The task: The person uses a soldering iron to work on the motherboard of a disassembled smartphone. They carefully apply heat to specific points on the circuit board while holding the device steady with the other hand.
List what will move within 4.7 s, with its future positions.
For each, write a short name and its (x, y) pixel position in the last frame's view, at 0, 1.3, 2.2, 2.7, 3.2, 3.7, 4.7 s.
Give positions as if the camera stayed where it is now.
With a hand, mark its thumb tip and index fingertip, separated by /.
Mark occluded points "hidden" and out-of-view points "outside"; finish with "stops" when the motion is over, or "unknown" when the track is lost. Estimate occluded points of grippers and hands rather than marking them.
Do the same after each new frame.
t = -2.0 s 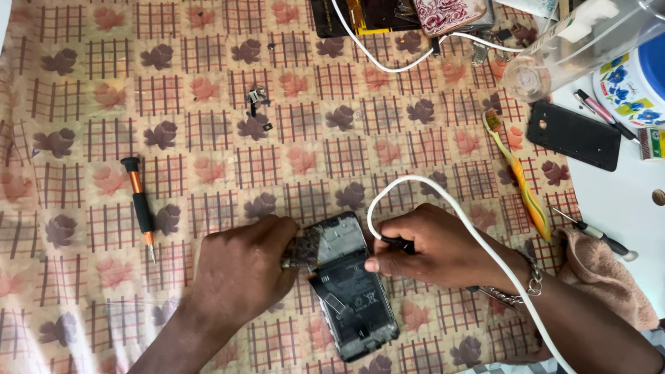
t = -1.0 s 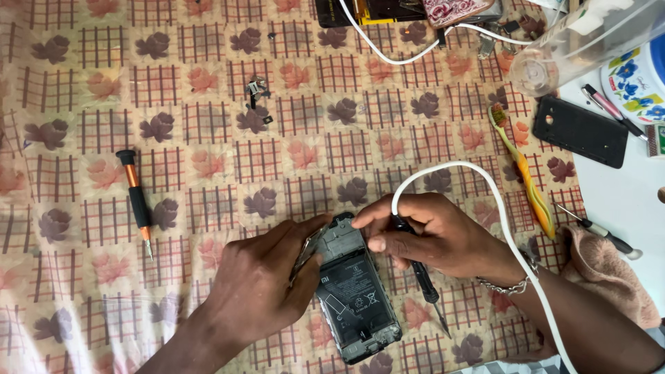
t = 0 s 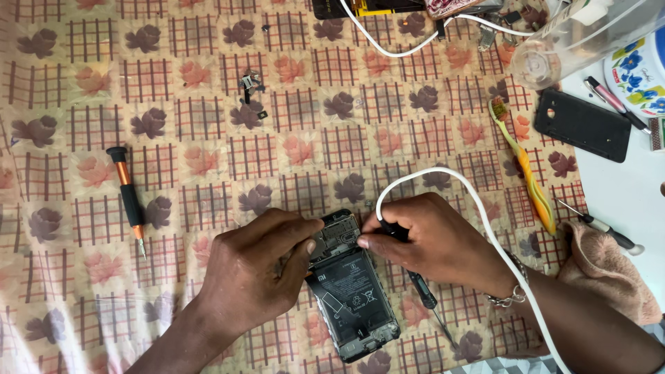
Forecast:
left hand: (305, 243)/(315, 226) (314, 242)/(315, 215) (316, 255)/(322, 225) (296, 242)/(309, 217) (319, 247)/(311, 221) (327, 252)/(312, 222) (278, 232)/(312, 206)
right hand: (360, 247)/(364, 240) (362, 248)/(359, 235) (359, 232)/(359, 223) (359, 235)/(357, 222) (357, 241)/(356, 225) (355, 250)/(350, 231) (360, 236)/(355, 228)

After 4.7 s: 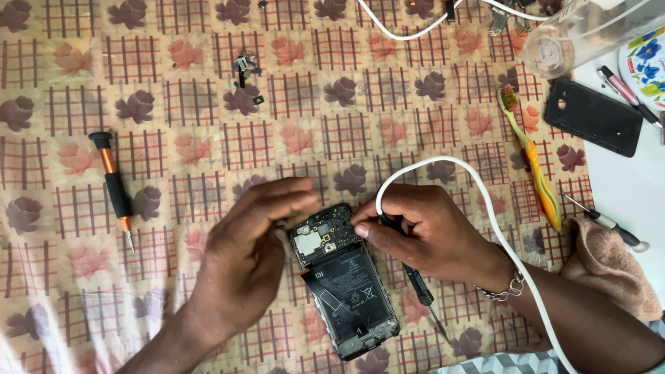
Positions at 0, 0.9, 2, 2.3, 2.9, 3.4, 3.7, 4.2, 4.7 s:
black soldering iron with white cord: (415, 278) (416, 289) (415, 296) (413, 294) (407, 285) (404, 281) (405, 283) (416, 297) (415, 295)
left hand: (277, 230)/(315, 204) (335, 269)/(342, 259) (339, 268)/(336, 256) (339, 264)/(338, 253) (341, 257)/(334, 236) (322, 244)/(319, 233) (325, 245)/(319, 233) (319, 241)/(319, 237) (319, 237)/(317, 233)
right hand: (362, 234)/(357, 225) (358, 259)/(350, 244) (354, 257)/(356, 244) (357, 259)/(357, 250) (357, 240)/(357, 235) (356, 231)/(352, 221) (360, 233)/(355, 224) (365, 251)/(343, 229) (362, 253)/(340, 229)

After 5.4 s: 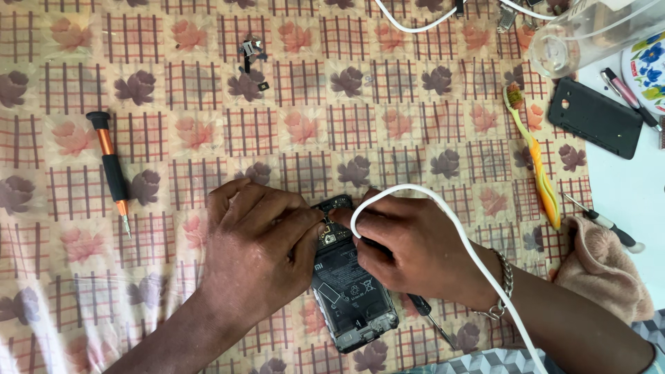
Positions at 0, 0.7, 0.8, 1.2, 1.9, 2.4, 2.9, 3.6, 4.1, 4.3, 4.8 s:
black soldering iron with white cord: (414, 298) (351, 255) (355, 254) (420, 256) (441, 230) (510, 221) (434, 202) (413, 183) (407, 183) stops
phone motherboard: (329, 224) (328, 229) (326, 229) (330, 230) (337, 220) (333, 221) (334, 216) (340, 213) stops
left hand: (312, 225)/(314, 223) (300, 232)/(312, 222) (300, 230)/(314, 223) (297, 231)/(322, 231) (352, 274)/(339, 219) (308, 271)/(322, 221) (301, 240)/(326, 233) (307, 254)/(315, 241) (304, 247)/(305, 252) (337, 258)/(329, 266) (343, 294)/(335, 298)
right hand: (358, 247)/(337, 218) (373, 248)/(356, 228) (382, 249)/(345, 222) (369, 221)/(346, 200) (449, 154)/(399, 156) (595, 194)/(589, 146) (419, 217)/(405, 193) (400, 206)/(391, 185) stops

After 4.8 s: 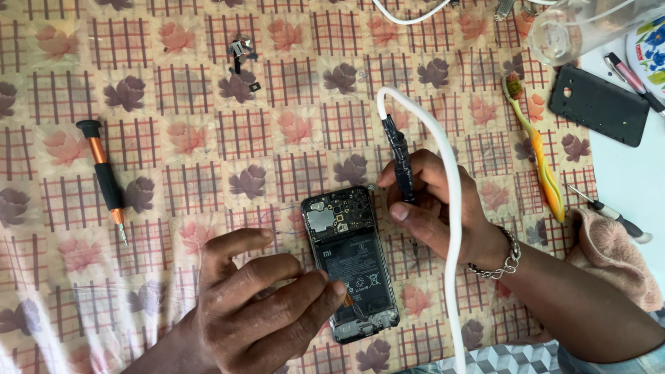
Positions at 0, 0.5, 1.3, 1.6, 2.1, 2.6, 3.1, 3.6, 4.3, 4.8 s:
black soldering iron with white cord: (404, 182) (406, 182) (402, 183) (401, 184) (396, 186) (392, 186) (388, 186) (407, 155) (378, 190) (377, 194)
left hand: (342, 297)/(334, 302) (349, 275)/(337, 279) (320, 240)/(311, 245) (321, 239)/(308, 242) (320, 236)/(313, 240) (312, 240)/(320, 235) (317, 244)/(331, 232) (320, 265)/(322, 242) (312, 256)/(324, 252) (320, 243)/(323, 237)
right hand: (395, 208)/(390, 186) (395, 208)/(391, 190) (396, 212)/(390, 192) (396, 212)/(386, 191) (390, 212)/(383, 193) (389, 212)/(385, 194) (387, 212)/(382, 195) (402, 176)/(399, 173) (372, 207)/(384, 187) (369, 215)/(378, 193)

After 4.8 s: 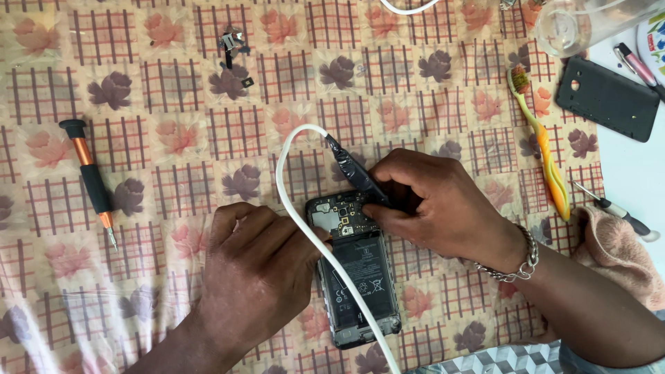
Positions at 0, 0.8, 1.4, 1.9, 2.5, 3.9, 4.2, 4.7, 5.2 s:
black soldering iron with white cord: (376, 193) (375, 195) (374, 196) (374, 195) (372, 195) (375, 204) stops
left hand: (316, 246)/(319, 240) (313, 259)/(312, 241) (326, 246)/(325, 239) (317, 248)/(318, 235) (321, 255)/(318, 242) (320, 252)/(319, 245) (310, 262)/(318, 253) (321, 246)/(313, 247) (318, 252)/(313, 249)

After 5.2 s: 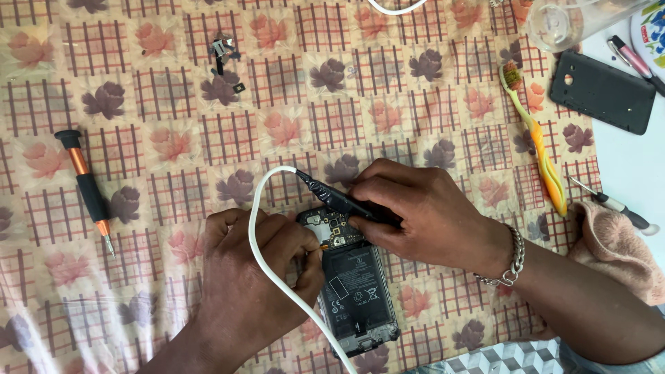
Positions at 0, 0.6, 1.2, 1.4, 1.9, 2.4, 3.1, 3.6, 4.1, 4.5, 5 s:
left hand: (310, 258)/(304, 256) (301, 270)/(314, 255) (313, 265)/(311, 256) (311, 263)/(313, 253) (309, 261)/(309, 250) (310, 271)/(317, 245) (301, 275)/(307, 255) (309, 258)/(310, 251) (307, 275)/(308, 261) (302, 280)/(310, 256) (309, 263)/(306, 257)

